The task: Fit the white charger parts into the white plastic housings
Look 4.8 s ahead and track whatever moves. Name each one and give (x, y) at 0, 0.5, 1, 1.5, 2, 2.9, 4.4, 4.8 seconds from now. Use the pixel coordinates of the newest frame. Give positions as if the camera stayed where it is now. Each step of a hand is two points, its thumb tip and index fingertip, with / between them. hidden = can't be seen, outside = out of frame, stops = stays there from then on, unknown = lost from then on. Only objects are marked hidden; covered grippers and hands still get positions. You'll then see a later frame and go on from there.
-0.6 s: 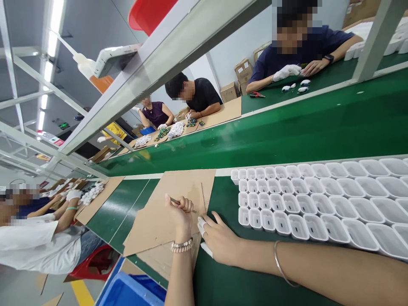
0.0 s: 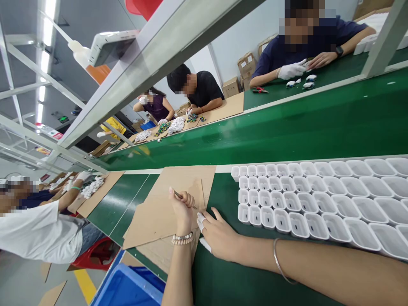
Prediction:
metal tweezers: (183, 200) (175, 205) (182, 203) (183, 203) (182, 202) (181, 204) (180, 196) (184, 194)
left hand: (167, 186)/(182, 206) (158, 196)/(175, 214) (164, 192)/(180, 211) (164, 191)/(180, 210) (165, 190)/(181, 209) (165, 192)/(180, 211) (160, 184)/(179, 203) (164, 183)/(182, 200)

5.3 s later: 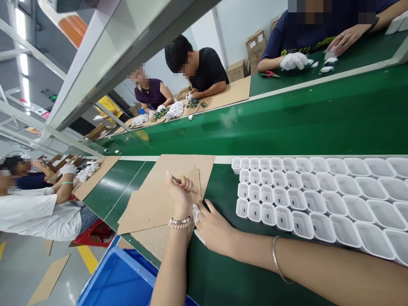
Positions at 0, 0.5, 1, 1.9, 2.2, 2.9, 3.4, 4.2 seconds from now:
left hand: (163, 170)/(179, 190) (166, 171)/(181, 192) (166, 171)/(182, 191) (166, 172)/(182, 192) (160, 174)/(178, 193) (164, 174)/(181, 194) (158, 176)/(177, 196) (171, 171)/(185, 192)

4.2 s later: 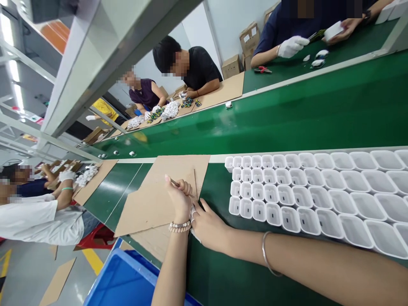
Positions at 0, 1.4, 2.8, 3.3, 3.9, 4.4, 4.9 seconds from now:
metal tweezers: (179, 187) (175, 189) (171, 191) (170, 191) (176, 189) stops
left hand: (164, 173)/(179, 193) (154, 176)/(172, 194) (151, 181)/(171, 200) (149, 182)/(170, 199) (155, 177)/(174, 195) (157, 179)/(174, 197) (160, 175)/(176, 193)

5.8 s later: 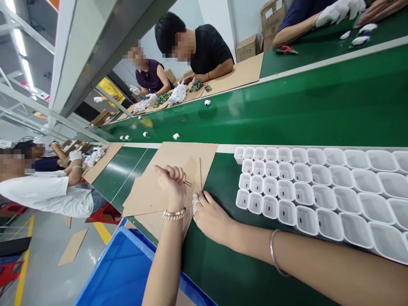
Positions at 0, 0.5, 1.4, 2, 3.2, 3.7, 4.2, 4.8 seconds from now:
left hand: (155, 165)/(172, 182) (163, 167)/(177, 184) (158, 167)/(177, 185) (158, 164)/(176, 183) (157, 166)/(176, 184) (152, 170)/(174, 186) (156, 169)/(177, 185) (157, 169)/(178, 184)

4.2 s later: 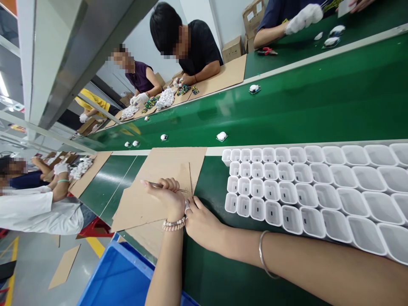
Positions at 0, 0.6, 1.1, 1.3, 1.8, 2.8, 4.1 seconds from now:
metal tweezers: (164, 187) (166, 187) (160, 193) (160, 196) (159, 205) (210, 218) (210, 218)
white plastic housing: (226, 156) (226, 156) (226, 156) (226, 156) (226, 156) (226, 156) (219, 170)
white charger part with circuit board: (221, 136) (221, 136) (221, 136) (221, 136) (221, 136) (292, 126) (326, 117)
left hand: (140, 181)/(165, 194) (142, 180)/(166, 193) (143, 182)/(166, 194) (123, 192)/(156, 198) (161, 194)/(175, 207) (222, 169)/(217, 148) (223, 176)/(220, 163)
right hand: (187, 224)/(186, 217) (187, 225)/(186, 218) (191, 229)/(190, 220) (189, 229)/(188, 216) (197, 242)/(185, 219) (289, 127)/(291, 125) (320, 128)/(321, 125)

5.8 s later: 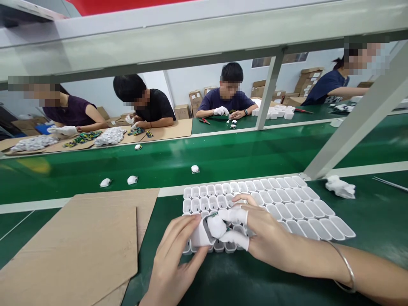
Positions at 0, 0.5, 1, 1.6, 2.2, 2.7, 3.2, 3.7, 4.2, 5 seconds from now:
white plastic housing: (203, 232) (203, 236) (208, 235) (219, 236) (256, 160) (266, 161) (288, 164) stops
white plastic housing: (187, 193) (187, 193) (187, 193) (187, 193) (187, 193) (187, 193) (195, 220) (209, 237) (208, 239) (208, 245)
white charger part with circuit board: (216, 225) (212, 228) (218, 229) (224, 233) (256, 156) (267, 158) (290, 161) stops
white charger part with circuit board: (195, 169) (195, 169) (195, 169) (195, 169) (195, 169) (243, 165) (238, 175) (226, 230) (224, 235) (216, 236)
left hand: (201, 241)/(202, 222) (206, 243)/(200, 223) (207, 244)/(203, 225) (208, 241)/(201, 224) (178, 206)/(188, 195) (180, 202)/(186, 200) (195, 232)/(190, 216) (203, 248)/(207, 224) (203, 248)/(208, 223) (206, 251)/(206, 229)
right hand: (223, 234)/(212, 217) (229, 238)/(208, 234) (222, 251)/(211, 243) (220, 256)/(206, 230) (249, 164)/(251, 160) (237, 167)/(236, 163) (233, 180)/(229, 169) (232, 241)/(219, 219) (232, 248)/(217, 222) (230, 249)/(217, 236)

